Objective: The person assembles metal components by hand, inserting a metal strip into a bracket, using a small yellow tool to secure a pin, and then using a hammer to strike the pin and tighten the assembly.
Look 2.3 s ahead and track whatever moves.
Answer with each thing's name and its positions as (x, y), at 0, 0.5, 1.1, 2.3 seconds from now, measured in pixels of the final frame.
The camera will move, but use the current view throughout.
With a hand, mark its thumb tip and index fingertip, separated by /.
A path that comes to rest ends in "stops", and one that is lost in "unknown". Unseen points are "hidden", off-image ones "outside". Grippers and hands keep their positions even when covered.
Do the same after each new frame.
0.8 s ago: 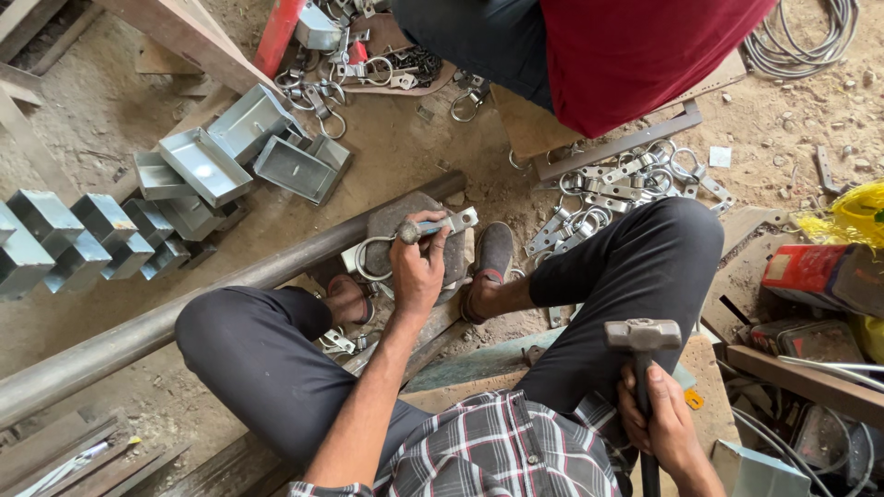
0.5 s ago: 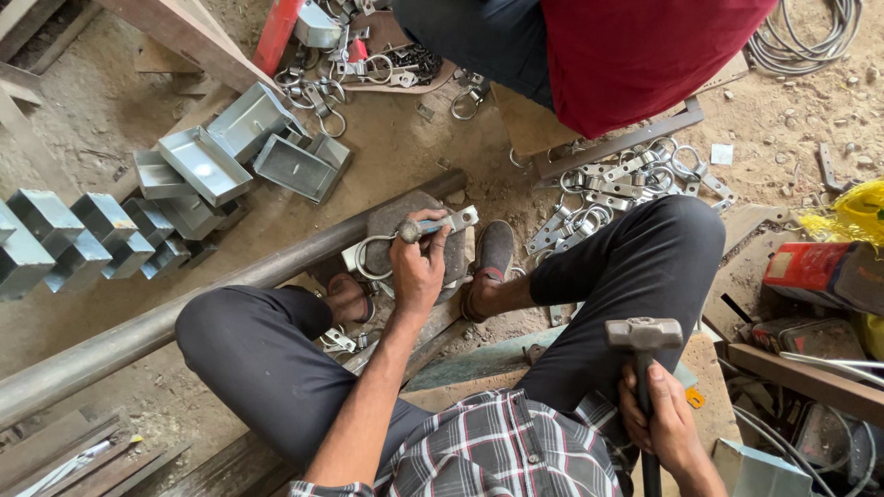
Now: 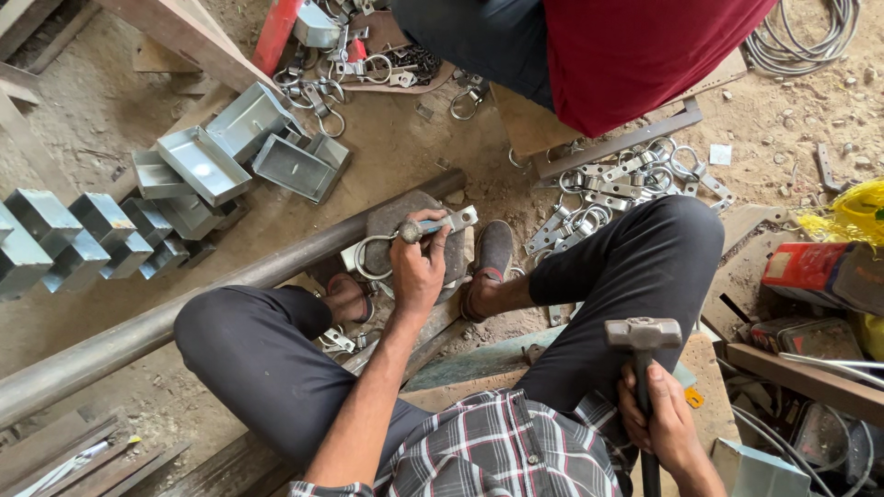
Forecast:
steel hammer with dark handle: (644, 352) (643, 353) (552, 290) (625, 339)
cylindrical steel punch: (427, 228) (430, 227) (454, 221) (419, 244)
left hand: (447, 226)/(441, 218) (452, 225)/(443, 217) (466, 228)/(457, 215) (430, 238)/(424, 227)
right hand: (655, 363)/(629, 385) (653, 363)/(628, 385) (564, 309)/(563, 328) (638, 351)/(616, 366)

